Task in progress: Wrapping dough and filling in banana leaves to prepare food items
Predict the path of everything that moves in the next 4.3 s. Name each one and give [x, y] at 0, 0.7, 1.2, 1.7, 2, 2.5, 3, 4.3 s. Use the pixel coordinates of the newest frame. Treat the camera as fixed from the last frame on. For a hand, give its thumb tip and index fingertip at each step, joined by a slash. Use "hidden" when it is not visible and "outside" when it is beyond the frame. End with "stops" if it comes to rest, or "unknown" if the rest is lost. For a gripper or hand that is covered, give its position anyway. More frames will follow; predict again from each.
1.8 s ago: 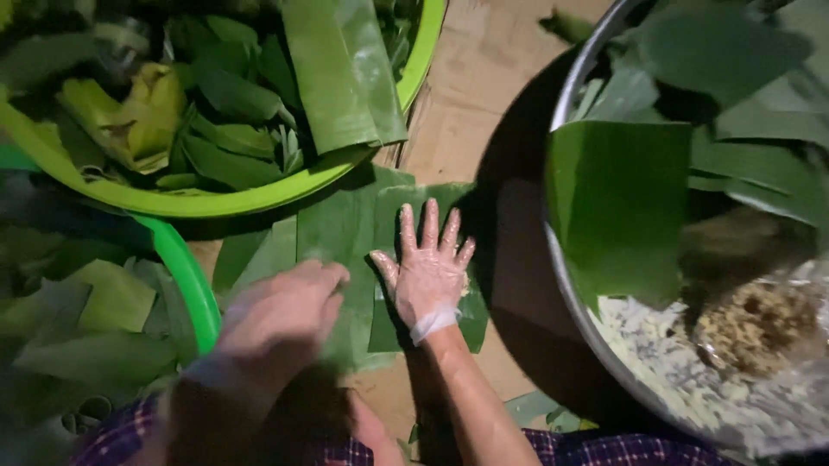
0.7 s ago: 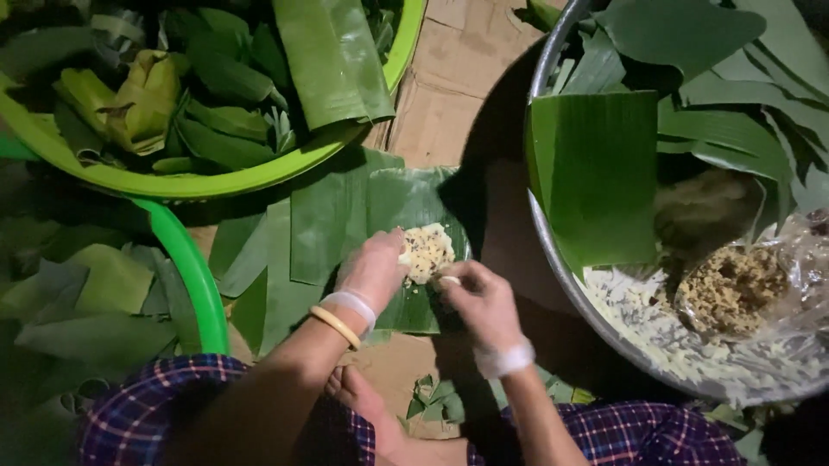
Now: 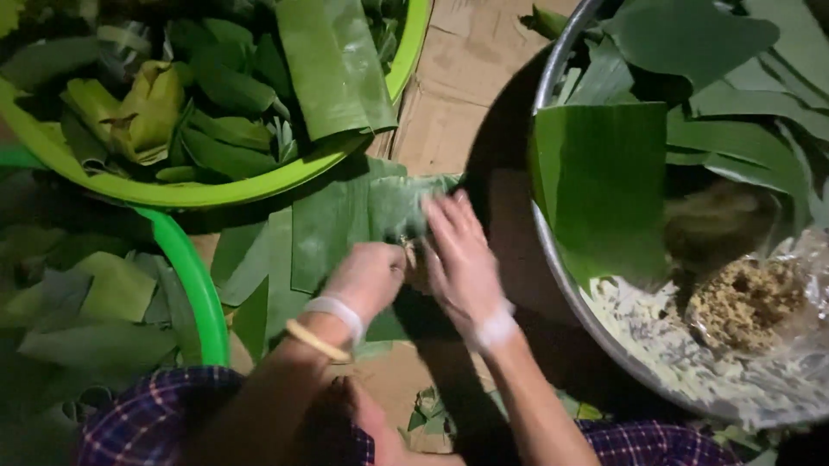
ribbed banana leaf wrapper: [414, 227] [414, 227] [414, 227] [442, 240] [421, 242] stops
dough patty with filling: [413, 256] [402, 245] [421, 250] [449, 241] [440, 245] [432, 247] [431, 254] [421, 251]
left hand: [387, 269]/[404, 277] [370, 279]/[374, 284] [577, 307]/[650, 228] [413, 294]/[419, 281] [425, 327]/[424, 301] [414, 305]/[409, 312] [408, 315]/[412, 319] [389, 268]/[389, 244]
right hand: [427, 251]/[427, 206] [404, 206]/[422, 172] [474, 271]/[467, 263] [497, 263]/[486, 254] [466, 250]/[463, 243] [438, 223]/[441, 209] [635, 231]/[649, 193] [429, 326]/[448, 267]

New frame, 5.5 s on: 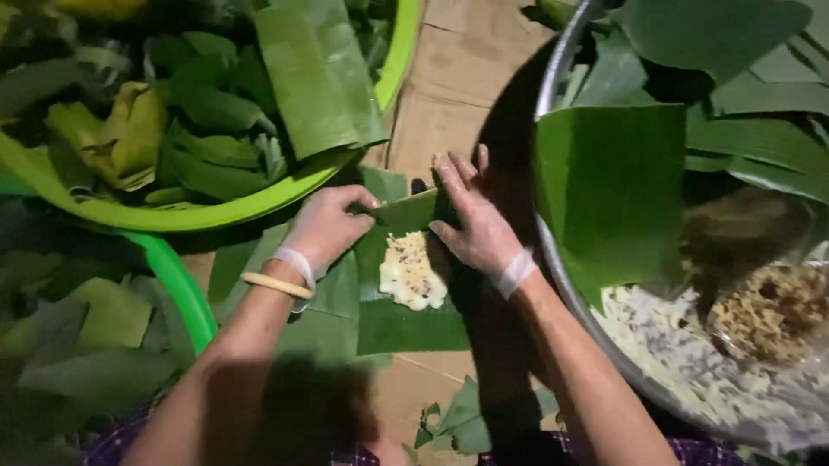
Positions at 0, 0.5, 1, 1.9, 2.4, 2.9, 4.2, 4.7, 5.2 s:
ribbed banana leaf wrapper: [414, 265] [413, 276] [414, 275] [423, 274] [426, 261] [427, 249] [319, 90] stops
square banana leaf piece: [339, 269] [339, 269] [339, 269] [339, 269] [339, 269] [339, 269] [471, 274] [415, 266] [422, 275]
left hand: [363, 224]/[370, 210] [365, 254]/[377, 258] [397, 305]/[394, 300] [389, 304]/[395, 304] [377, 269]/[374, 266] [373, 276]/[372, 289] [420, 332]/[409, 292] [363, 281]/[356, 278] [373, 286]/[367, 277]
right hand: [434, 229]/[437, 171] [448, 271]/[437, 237] [389, 241]/[381, 200] [447, 334]/[449, 312] [391, 258]/[388, 211] [382, 255]/[384, 210] [755, 305]/[746, 276] [704, 198]/[712, 201] [628, 336]/[632, 308]

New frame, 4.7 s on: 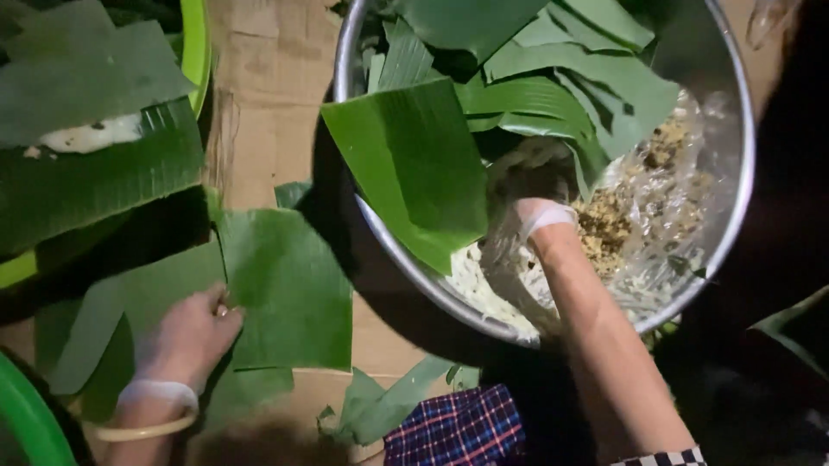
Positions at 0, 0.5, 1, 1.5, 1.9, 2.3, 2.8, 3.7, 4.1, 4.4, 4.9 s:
lump of white dough: hidden [480, 297] [471, 343] [165, 352] [179, 346] [212, 327] [234, 358] [292, 315] [286, 306] [222, 333] [179, 321]
pinch of brown filling: hidden hidden hidden hidden hidden hidden hidden [572, 255] [573, 250] [370, 294] [268, 288]
left hand: [229, 319]/[225, 318] [239, 322]/[235, 314] [246, 316]/[240, 315] [268, 332]/[259, 295] [253, 311]/[253, 298] [240, 338]/[241, 310] outside [285, 316]/[271, 288] [261, 303]/[261, 285] [257, 307]/[256, 297] [271, 299]/[269, 292]
right hand: [525, 162]/[532, 163] [486, 298]/[490, 271] [494, 331]/[490, 307] [279, 319]/[276, 292] [278, 312]/[279, 271] [282, 298]/[288, 283] [286, 307]/[279, 281] [555, 284]/[551, 249] [583, 258]/[578, 241] [382, 311]/[376, 290] [280, 301]/[278, 289]

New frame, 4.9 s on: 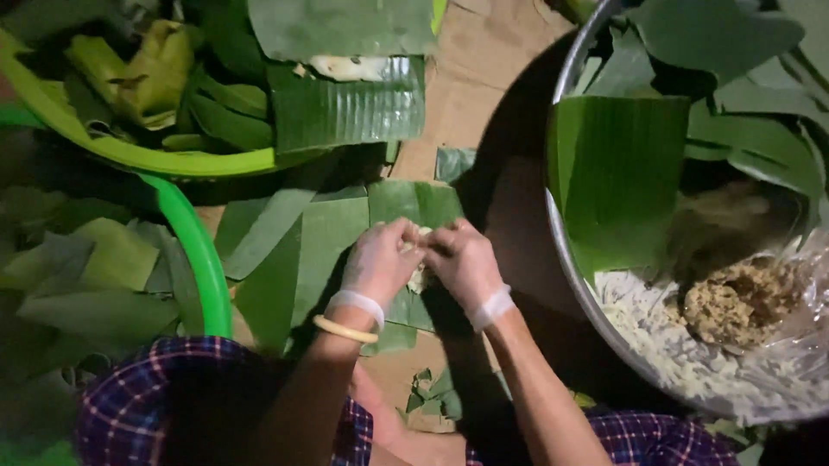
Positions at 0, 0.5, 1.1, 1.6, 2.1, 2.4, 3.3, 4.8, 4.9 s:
square banana leaf piece: [417, 255] [417, 255] [417, 255] [417, 255] [417, 255] [417, 255] [419, 258] [442, 271] [439, 273]
lump of white dough: [420, 263] [420, 263] [466, 250] [437, 252] [440, 252] [435, 264] stops
pinch of brown filling: [421, 242] hidden hidden [437, 258] stops
left hand: [417, 253]/[415, 247] [403, 244]/[426, 216] [396, 250]/[402, 223] [426, 294]/[434, 224] [428, 289]/[431, 224] [360, 264]/[367, 253] [383, 202]/[386, 196] [391, 300]/[409, 257] [389, 292]/[405, 261]
right hand: [420, 258]/[424, 247] [418, 226]/[426, 184] [395, 229]/[407, 185] [448, 281]/[453, 249] [679, 331]/[697, 298] [572, 277]/[572, 223] [451, 210]/[460, 173] [420, 307]/[416, 295] [425, 309]/[422, 306]

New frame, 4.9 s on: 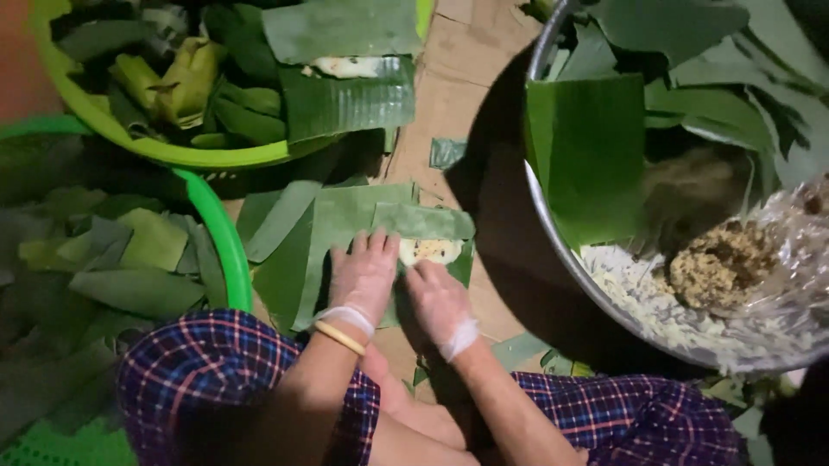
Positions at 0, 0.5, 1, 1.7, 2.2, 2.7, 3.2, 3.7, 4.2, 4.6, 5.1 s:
ribbed banana leaf wrapper: [346, 67] [346, 67] [346, 67] [346, 67] [346, 67] [346, 67] [346, 67] [346, 43] [308, 75] stops
square banana leaf piece: [425, 247] [422, 244] [422, 252] [418, 248] [415, 248] [414, 239] [450, 240] outside [309, 35] stops
broad banana leaf piece: [339, 236] [339, 236] [339, 236] [339, 236] [339, 236] [339, 236] [339, 236] [339, 236] [339, 236] [377, 283] [377, 219]
left hand: [380, 267]/[394, 239] [392, 286]/[398, 261] [383, 278]/[392, 267] [365, 242]/[369, 234] [363, 235]/[360, 218] [378, 226]/[364, 210] [433, 249]/[430, 219] [288, 52]/[280, 31] [299, 140]/[294, 132] [379, 258]/[371, 193] [364, 274]/[353, 281]
right hand: [414, 282]/[411, 279] [447, 276]/[442, 281] [647, 261]/[654, 249] [376, 222]/[375, 188] [376, 220]/[387, 183] [381, 214]/[393, 181] [450, 280]/[441, 234] [477, 9]/outside [502, 209]/[506, 174] [705, 305]/[716, 297] [693, 242]/[703, 254]

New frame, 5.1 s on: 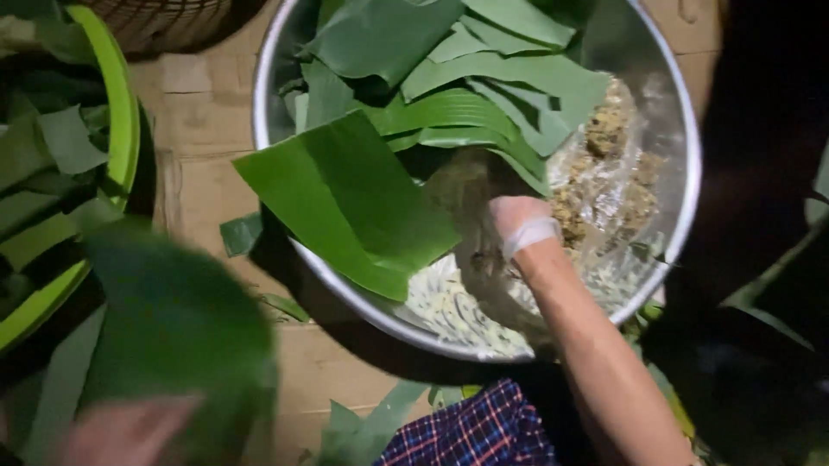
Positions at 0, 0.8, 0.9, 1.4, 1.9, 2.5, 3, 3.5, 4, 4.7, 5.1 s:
broad banana leaf piece: [181, 337] [229, 393] [237, 387] [263, 380] [241, 334] stops
lump of white dough: hidden [444, 313] [445, 315] [474, 337] [243, 382] [227, 334] [243, 336] [259, 346] [247, 342] [235, 341] [244, 337]
pinch of brown filling: hidden hidden hidden hidden hidden hidden hidden hidden [538, 230] [224, 357] [237, 336]
left hand: [187, 405]/[186, 412] [240, 441]/[237, 395] [218, 421]/[204, 379] [221, 397]/[181, 353] [237, 399]/[241, 357] [236, 348]/[229, 317] [250, 351]/[247, 322] [248, 358]/[257, 340] [240, 370]/[236, 340] [211, 360]/[224, 352] [236, 343]/[236, 338]
right hand: [499, 219]/[512, 225] [452, 326]/[450, 300] [472, 334]/[436, 285] [461, 342]/[469, 338] [246, 379]/[252, 373] [238, 351]/[234, 317] [248, 353]/[250, 350] [474, 308]/[471, 285] [545, 238]/[547, 234] [230, 366]/[231, 359] [246, 357]/[242, 343]

